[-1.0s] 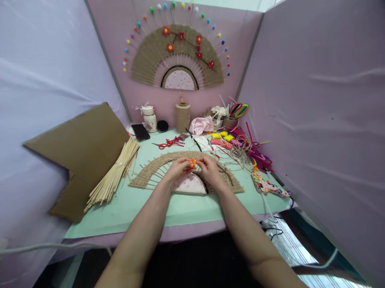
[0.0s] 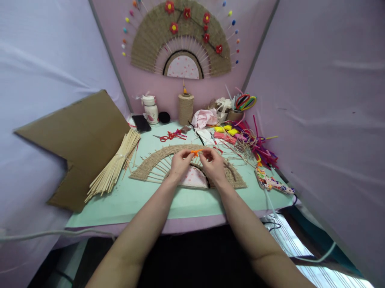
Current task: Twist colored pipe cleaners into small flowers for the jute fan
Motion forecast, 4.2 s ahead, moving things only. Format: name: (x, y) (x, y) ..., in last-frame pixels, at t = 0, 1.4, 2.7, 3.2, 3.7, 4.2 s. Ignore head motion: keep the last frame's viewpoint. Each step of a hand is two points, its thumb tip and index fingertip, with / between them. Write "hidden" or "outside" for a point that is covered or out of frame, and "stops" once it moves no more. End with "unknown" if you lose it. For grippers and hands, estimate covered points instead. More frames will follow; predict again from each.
right hand: (202, 154)/(202, 152) (199, 155)/(199, 155) (201, 154)/(198, 155) (199, 156)/(199, 158) (197, 158)/(198, 154) (197, 159)/(195, 158)

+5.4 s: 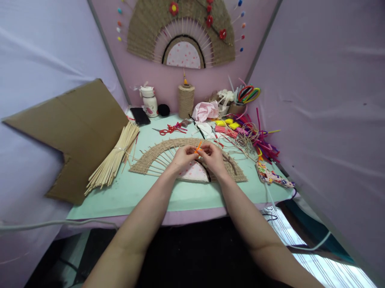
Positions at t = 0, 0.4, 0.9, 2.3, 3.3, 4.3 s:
left hand: (199, 155)/(198, 152) (198, 151)/(196, 149) (198, 147)/(195, 147) (199, 149)/(196, 149) (198, 148)/(197, 149) (196, 145)/(194, 147)

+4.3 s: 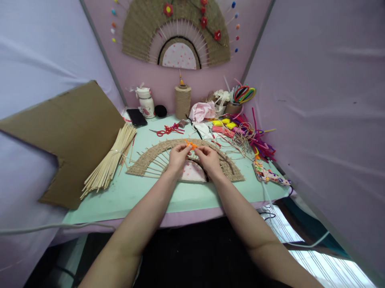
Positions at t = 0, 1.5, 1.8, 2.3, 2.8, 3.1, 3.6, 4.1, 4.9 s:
left hand: (193, 145)/(191, 148) (193, 148)/(193, 147) (193, 150)/(194, 149) (192, 150)/(193, 148) (194, 152)/(195, 152) (193, 151)/(192, 150) (193, 154)/(195, 154) (191, 151)/(194, 146) (193, 147)/(192, 145)

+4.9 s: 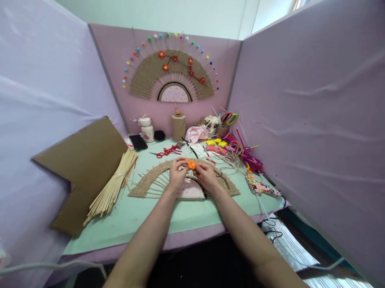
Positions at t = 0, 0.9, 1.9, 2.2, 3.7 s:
orange pipe cleaner flower: (191, 165) (191, 165) (192, 165) (194, 166) (177, 150)
left hand: (190, 166)/(189, 164) (187, 164)/(188, 163) (194, 170)/(193, 164) (194, 171)/(195, 166) (182, 165)/(179, 163)
right hand: (195, 166)/(194, 167) (196, 167)/(193, 167) (193, 168)/(191, 164) (194, 169)/(192, 166) (178, 149)/(180, 148)

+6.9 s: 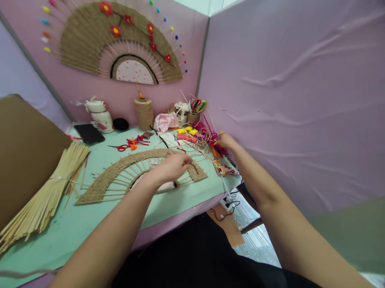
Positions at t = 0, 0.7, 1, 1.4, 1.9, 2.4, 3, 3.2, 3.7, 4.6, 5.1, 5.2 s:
long orange pipe cleaner: hidden (222, 141) (278, 87) (148, 123) (120, 130) (131, 147) (127, 144) (119, 137) (105, 138) (115, 186) (119, 191) (120, 191)
left hand: (189, 164)/(191, 160) (213, 149)/(217, 147) (213, 149)/(215, 149) (173, 145)/(174, 143) (142, 149)/(141, 151) (142, 151)/(141, 153) (146, 152)/(145, 154) (147, 152)/(147, 154) (146, 155)/(149, 150) (149, 157)/(154, 155) stops
right hand: (216, 143)/(217, 143) (231, 141)/(230, 145) (290, 139)/(290, 143) (180, 145)/(180, 149) (152, 155)/(149, 157) (149, 155)/(145, 155) (154, 154)/(153, 156) (150, 161)/(150, 161) (153, 159)/(153, 158) (155, 162)/(155, 159) (155, 160)/(153, 156) (155, 158)/(152, 154)

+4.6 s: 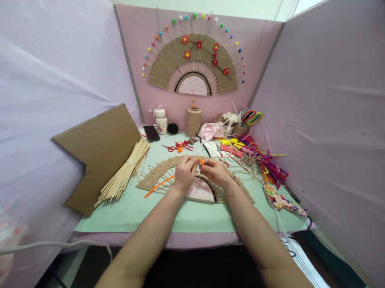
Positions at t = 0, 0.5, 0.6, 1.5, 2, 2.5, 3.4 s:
long orange pipe cleaner: (167, 180) (169, 186) (169, 186) (165, 190) (164, 190) (163, 190) (189, 177)

